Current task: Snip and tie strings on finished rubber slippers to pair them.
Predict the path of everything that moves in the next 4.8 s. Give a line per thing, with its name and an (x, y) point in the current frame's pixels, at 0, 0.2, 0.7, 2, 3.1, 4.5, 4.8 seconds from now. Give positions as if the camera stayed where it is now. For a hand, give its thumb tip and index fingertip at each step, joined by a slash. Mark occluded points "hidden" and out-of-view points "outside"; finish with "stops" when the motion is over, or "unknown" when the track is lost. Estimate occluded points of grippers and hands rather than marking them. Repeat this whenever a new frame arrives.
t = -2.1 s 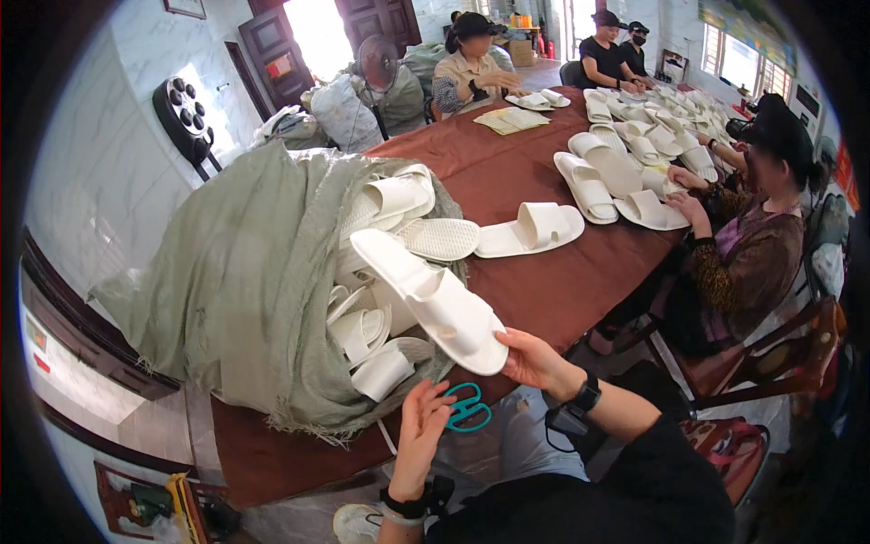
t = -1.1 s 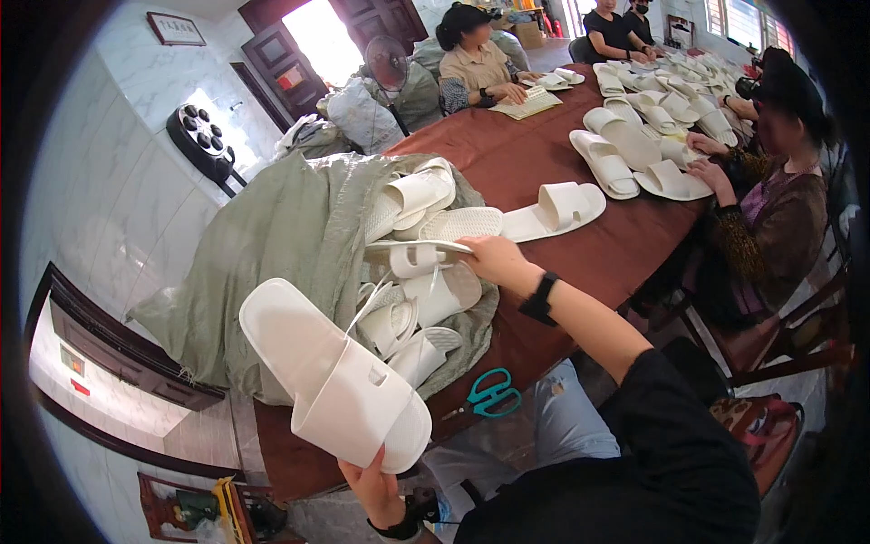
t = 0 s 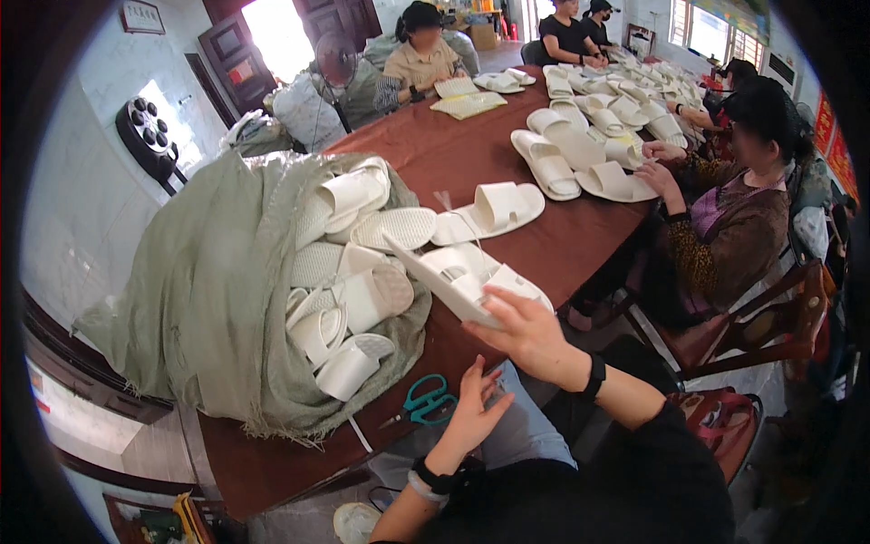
white rubber slipper: (442, 283) (425, 326) (445, 313) (455, 327) stops
teal-handled scissors: (421, 403) (421, 403) (421, 403) (557, 406) (510, 367) (558, 327) (543, 334)
white tie string: (506, 313) (509, 341) (509, 341) (442, 249) (312, 359) outside outside
left hand: (506, 396)/(478, 358) (468, 419)/(456, 389) (376, 399)/(354, 367) (439, 234)/(435, 233) (262, 387)/(259, 383) outside outside
right hand: (500, 339)/(474, 327) (477, 391)/(455, 380) (475, 381)/(461, 361) (553, 423)/(538, 394) (518, 348)/(489, 361) (574, 298)/(548, 295) (558, 300)/(535, 296)

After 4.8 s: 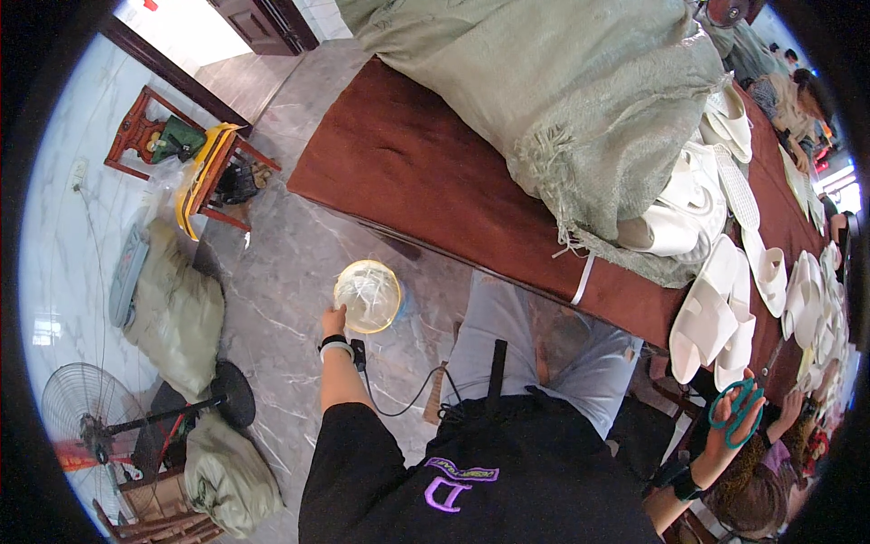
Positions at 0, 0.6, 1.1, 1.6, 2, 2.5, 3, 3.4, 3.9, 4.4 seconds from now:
white rubber slipper: (737, 326) (737, 326) (737, 326) (737, 326) (747, 353) (743, 400) (761, 410) (780, 425) (779, 350) hidden
white rubber slipper: (704, 310) (704, 310) (704, 310) (716, 313) (698, 336) (663, 348) (666, 348) (661, 351) (744, 380) hidden
teal-handled scissors: (742, 401) (695, 316) (668, 295) (695, 315) stops
left hand: (340, 303)/(334, 306) (364, 282)/(362, 276) (574, 348)/(581, 334) (665, 361)/(665, 365) (631, 355)/(634, 347) (603, 272)/(618, 285) (626, 282)/(637, 287) (622, 271)/(643, 290) (697, 298)/(697, 344) (564, 272)/(591, 297)
right hand: (763, 397)/(751, 369) (666, 309)/(693, 290) (651, 288)/(668, 289) (744, 386)/(750, 393) (726, 400)/(727, 391) (725, 439)/(735, 438) (717, 437)/(729, 438) (700, 432)/(731, 419) (686, 397)/(712, 382) (831, 342)/(823, 326)

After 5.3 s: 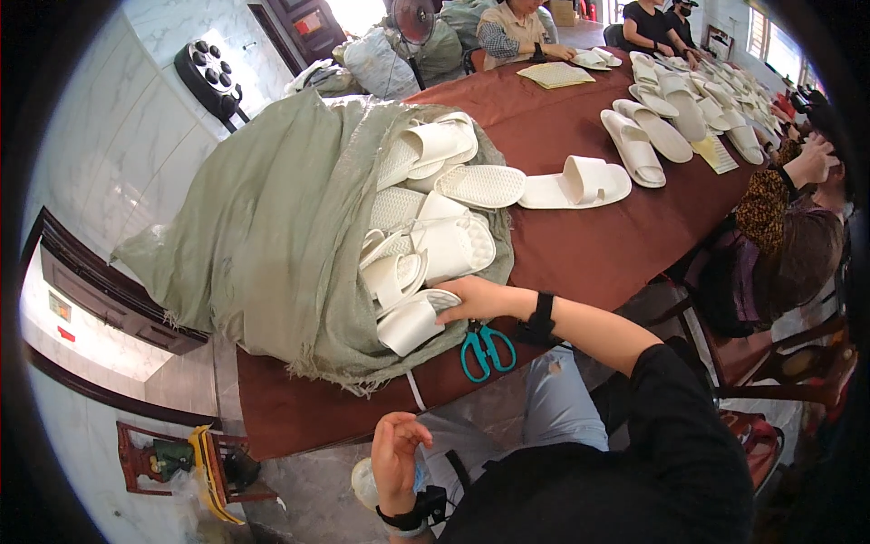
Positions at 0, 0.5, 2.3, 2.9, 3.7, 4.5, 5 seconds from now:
teal-handled scissors: (484, 347) (484, 347) (484, 347) (484, 347) (484, 347) (484, 347) (476, 324)
white rubber slipper with quilted insole: (415, 321) (498, 296) (519, 317) (631, 451) (638, 287) (582, 275) (582, 275)
white rubber slipper with quilted insole: hidden hidden (511, 261) (553, 297) (509, 267) (516, 298) (516, 298)
white tie string: hidden hidden hidden (615, 316) (574, 246) (545, 243) (545, 243)
left hand: (382, 422)/(409, 418) (384, 411)/(397, 397) (400, 381)/(393, 339) (515, 279)/(537, 240) (513, 303)/(500, 272) (420, 315)/(421, 302) (354, 341)/(349, 324)
right hand: (441, 323)/(428, 296) (562, 267)/(550, 263) (600, 255)/(581, 242) (673, 359)/(638, 345) (636, 213)/(622, 212) (500, 360)/(497, 337) (473, 323)/(472, 303)

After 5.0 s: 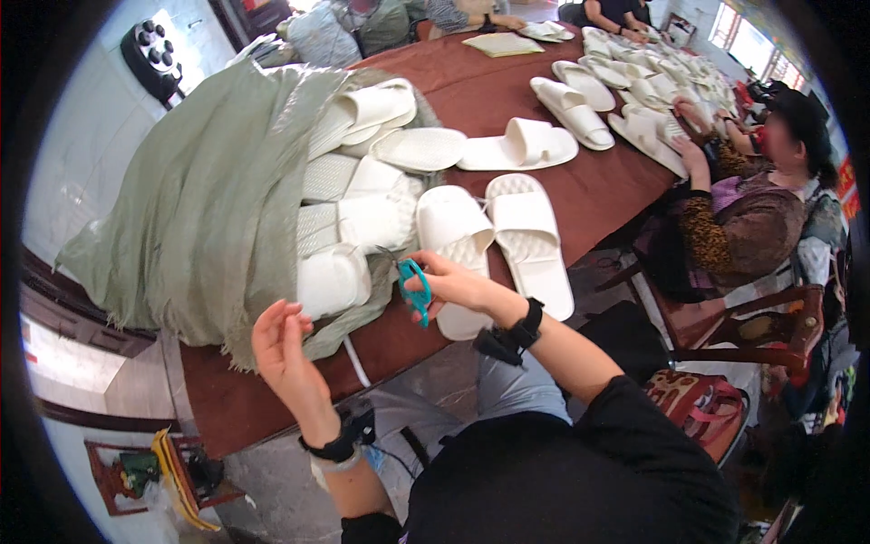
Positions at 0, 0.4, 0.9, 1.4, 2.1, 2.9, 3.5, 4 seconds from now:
teal-handled scissors: (415, 290) (604, 256) (601, 283) (577, 275) (554, 279) (484, 314) (501, 318) (501, 329)
white tie string: (485, 204) (485, 204) (478, 204) (462, 188) (432, 228) outside (280, 521) (320, 490)
left hand: (287, 320)/(280, 302) (467, 229)/(467, 211) (473, 204)/(469, 199) (448, 181)/(445, 174) (393, 239)/(393, 223) outside (275, 528)/(275, 526) (312, 493)/(314, 495)
right hand: (412, 291)/(410, 270) (587, 277)/(550, 257) (569, 295)/(531, 286) (549, 280)/(515, 277) (531, 278)/(492, 283) (526, 255)/(491, 260) (548, 267)/(516, 264) (547, 277)/(517, 274)

